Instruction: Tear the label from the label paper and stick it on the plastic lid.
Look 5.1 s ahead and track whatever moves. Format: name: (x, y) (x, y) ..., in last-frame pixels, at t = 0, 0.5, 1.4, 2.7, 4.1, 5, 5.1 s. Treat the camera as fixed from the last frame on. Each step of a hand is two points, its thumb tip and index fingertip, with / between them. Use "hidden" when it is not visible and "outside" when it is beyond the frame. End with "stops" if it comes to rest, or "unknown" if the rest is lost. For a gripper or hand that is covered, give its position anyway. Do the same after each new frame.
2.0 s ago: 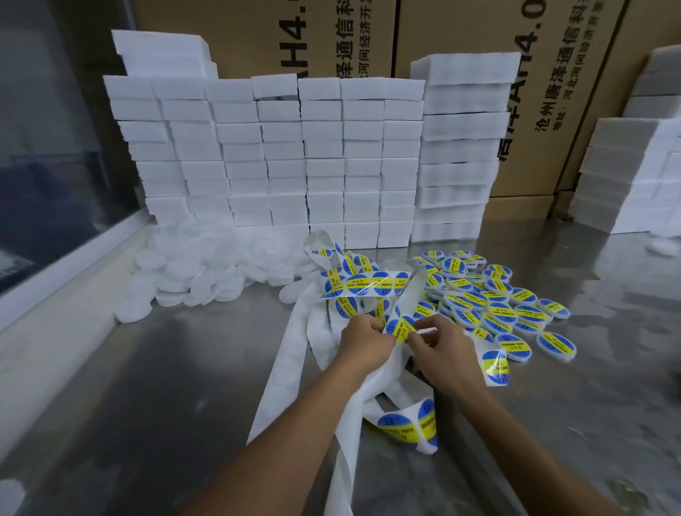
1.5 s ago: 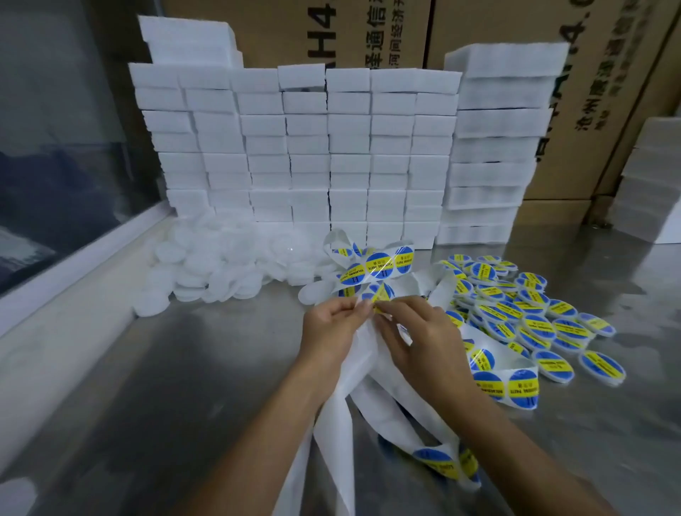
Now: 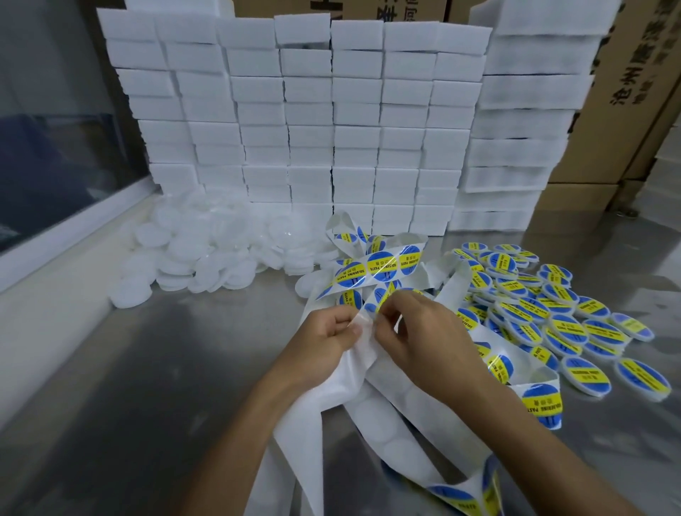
long white label backing strip: (356, 346) (386, 392) stops
round blue and yellow label: (381, 298) (398, 267) (404, 280) (389, 282) (361, 322) stops
round white plastic lid: (313, 284) hidden hidden (358, 316) (359, 322) stops
left hand: (356, 325)/(367, 331) (312, 290)/(312, 301) (305, 286)/(298, 294) (342, 330)/(340, 317) (348, 332)/(344, 319) (352, 335)/(348, 320) (353, 335)/(349, 318)
right hand: (377, 313)/(385, 320) (422, 279)/(414, 281) (411, 300)/(422, 286) (392, 312)/(399, 298) (378, 328)/(377, 325) stops

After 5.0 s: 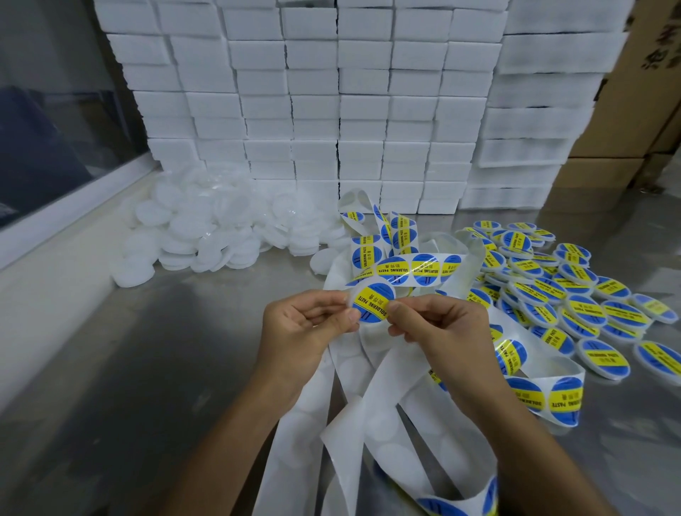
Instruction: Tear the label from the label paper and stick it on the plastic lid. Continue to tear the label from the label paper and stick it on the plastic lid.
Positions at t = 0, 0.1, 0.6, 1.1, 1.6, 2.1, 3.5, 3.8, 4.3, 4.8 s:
long white label backing strip: (396, 375) (396, 375) (396, 375) (396, 375) (396, 375) (396, 375) (396, 375) (396, 375) (389, 350) (388, 339)
round blue and yellow label: (372, 301) (373, 301) (378, 300) (383, 313) (378, 322) (385, 330) (366, 321) (388, 299) hidden hidden
round white plastic lid: (370, 301) (371, 301) (376, 301) (380, 313) (375, 322) (383, 330) (366, 321) (388, 301) hidden hidden
left hand: (359, 314)/(354, 299) (360, 315)/(355, 297) (366, 318)/(361, 300) (378, 340)/(365, 330) (381, 344)/(379, 336) (375, 350)/(377, 344) (358, 302)/(360, 305) (398, 325)/(380, 314) (372, 359)/(381, 331) (364, 367)/(383, 317)
right hand: (390, 305)/(388, 304) (390, 306)/(388, 306) (388, 305)/(395, 288) (393, 303)/(392, 294) (379, 317)/(381, 306) (373, 315)/(399, 325) (348, 343)/(368, 290) (394, 308)/(392, 288) (501, 243)/(507, 248) (515, 266)/(522, 270)

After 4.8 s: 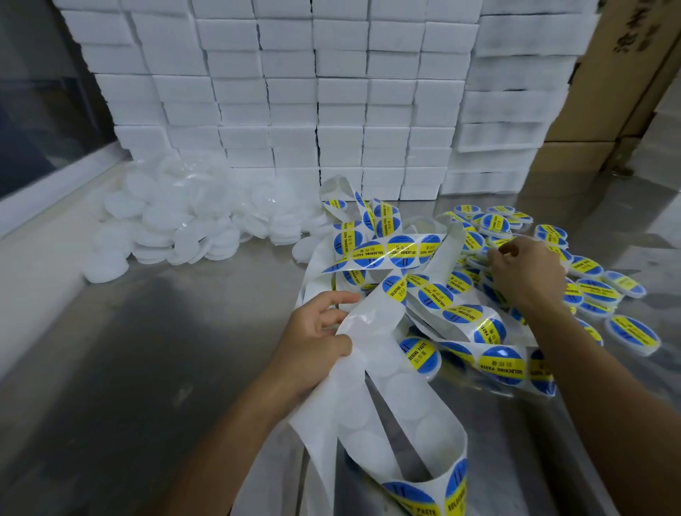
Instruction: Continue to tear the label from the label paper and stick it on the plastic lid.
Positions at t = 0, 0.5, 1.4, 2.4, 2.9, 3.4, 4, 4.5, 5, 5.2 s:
long white label backing strip: (370, 322) (356, 308) (345, 328) (342, 307) (384, 395) stops
round blue and yellow label: (394, 287) (384, 273) (357, 282) (382, 283) (402, 258) (388, 249) (391, 253) (392, 233) (381, 240) (366, 251)
round white plastic lid: (306, 250) (306, 250) (306, 250) (306, 250) (306, 250) (306, 250) (310, 245) (290, 245) (327, 293) (329, 292)
left hand: (348, 352)/(366, 302) (339, 348)/(361, 282) (348, 303)/(355, 296) (337, 299)/(348, 300) (324, 286)/(330, 285) (292, 261)/(297, 240) (315, 262)/(305, 247) (311, 259)/(279, 226) (346, 311)/(325, 268) (346, 303)/(330, 267)
right hand: (495, 248)/(501, 252) (407, 246)/(404, 256) (361, 301)/(365, 268) (398, 274)/(402, 280) (419, 262)/(418, 263) (405, 271)/(403, 261) (407, 269)/(404, 264) (394, 268)/(405, 244) (365, 284)/(395, 252) (349, 300)/(379, 262)

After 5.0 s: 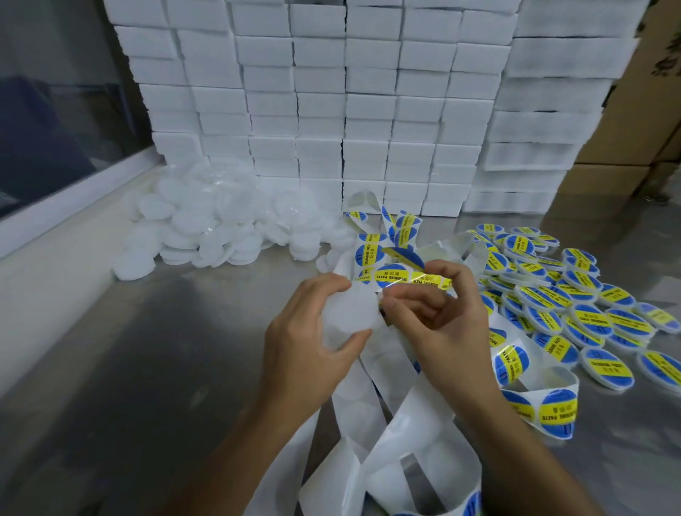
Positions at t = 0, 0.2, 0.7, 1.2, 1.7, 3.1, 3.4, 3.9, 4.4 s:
round blue and yellow label: (404, 257) (389, 267) (395, 262) (377, 290) (362, 302) (368, 298) (377, 309) (377, 316) (376, 320)
round white plastic lid: (350, 310) (351, 309) (361, 300) (351, 296) (354, 302) (357, 299) (370, 311) (371, 317) (369, 321)
left hand: (364, 326)/(346, 282) (365, 318)/(351, 282) (345, 316)/(348, 294) (338, 308)/(335, 295) (346, 312)/(344, 299) (359, 316)/(361, 297) (370, 323)/(373, 292) (371, 322)/(376, 293) (358, 314)/(376, 297)
right hand: (385, 301)/(418, 271) (368, 316)/(401, 280) (378, 308)/(407, 278) (397, 293)/(393, 296) (382, 304)/(381, 304) (360, 315)/(371, 281) (391, 295)/(385, 300) (383, 298)/(379, 314) (392, 295)/(394, 317)

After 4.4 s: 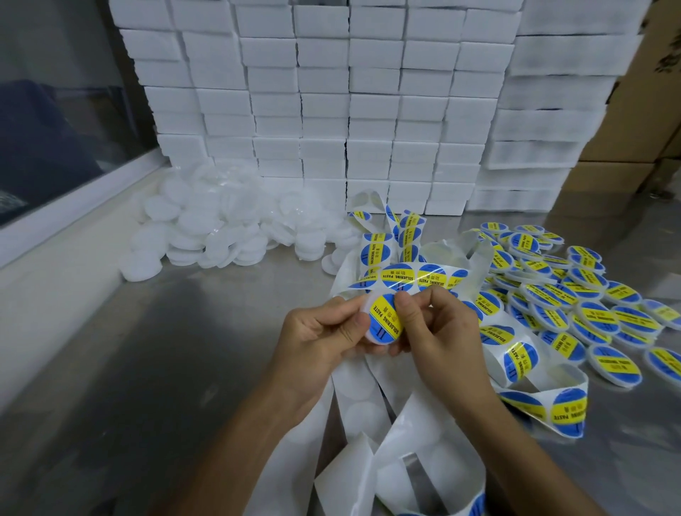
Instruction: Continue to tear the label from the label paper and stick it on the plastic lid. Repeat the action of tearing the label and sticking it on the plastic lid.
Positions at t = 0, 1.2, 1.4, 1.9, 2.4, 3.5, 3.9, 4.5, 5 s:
long white label backing strip: (417, 417) (417, 417) (417, 417) (417, 417) (444, 379) (419, 343) (406, 353) (369, 342) (371, 355)
round blue and yellow label: (384, 318) (384, 328) (372, 315) (420, 284) (542, 287) hidden hidden hidden hidden
round white plastic lid: (382, 318) (382, 327) (370, 315) (417, 284) (540, 288) hidden hidden hidden hidden
round blue and yellow label: hidden hidden hidden hidden hidden (453, 287) (417, 323) (368, 291) (375, 297)
left hand: (367, 313)/(384, 296) (366, 311)/(379, 312) (347, 305)/(360, 303) (407, 336)/(390, 321) (419, 394)/(435, 362) (387, 376)/(385, 331) (399, 321)/(417, 338) (360, 304)/(364, 307) (368, 317)/(376, 315)
right hand: (400, 294)/(402, 316) (392, 301)/(377, 295) (355, 344)/(369, 287) (411, 297)/(418, 276) (530, 285)/(538, 285) (436, 304)/(441, 248) (417, 348)/(395, 264) (375, 319)/(375, 312) (376, 316)/(381, 316)

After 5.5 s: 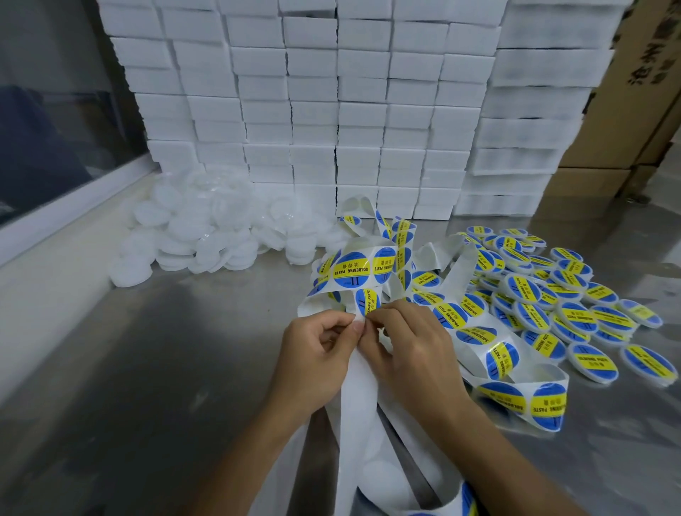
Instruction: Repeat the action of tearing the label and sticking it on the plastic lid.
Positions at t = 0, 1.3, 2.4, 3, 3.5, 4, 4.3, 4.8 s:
long white label backing strip: (359, 362) (385, 351) stops
round blue and yellow label: (368, 302) (422, 259) (413, 245) (404, 261) (402, 273) (414, 263) (412, 268) (365, 295)
round white plastic lid: hidden hidden (300, 232) (323, 253) (321, 282) (330, 285) (336, 290) (351, 299)
left hand: (361, 322)/(368, 324) (271, 245)/(274, 253) (291, 234)/(293, 223) (300, 260)/(300, 249) (304, 294)/(300, 284) (314, 297)/(309, 286) (322, 302)/(318, 289) (337, 310)/(332, 296)
right hand: (372, 317)/(377, 322) (442, 283)/(439, 280) (414, 288)/(420, 257) (411, 284)/(426, 262) (421, 283)/(426, 264) (426, 281)/(424, 281) (432, 275)/(435, 270) (388, 300)/(408, 299)

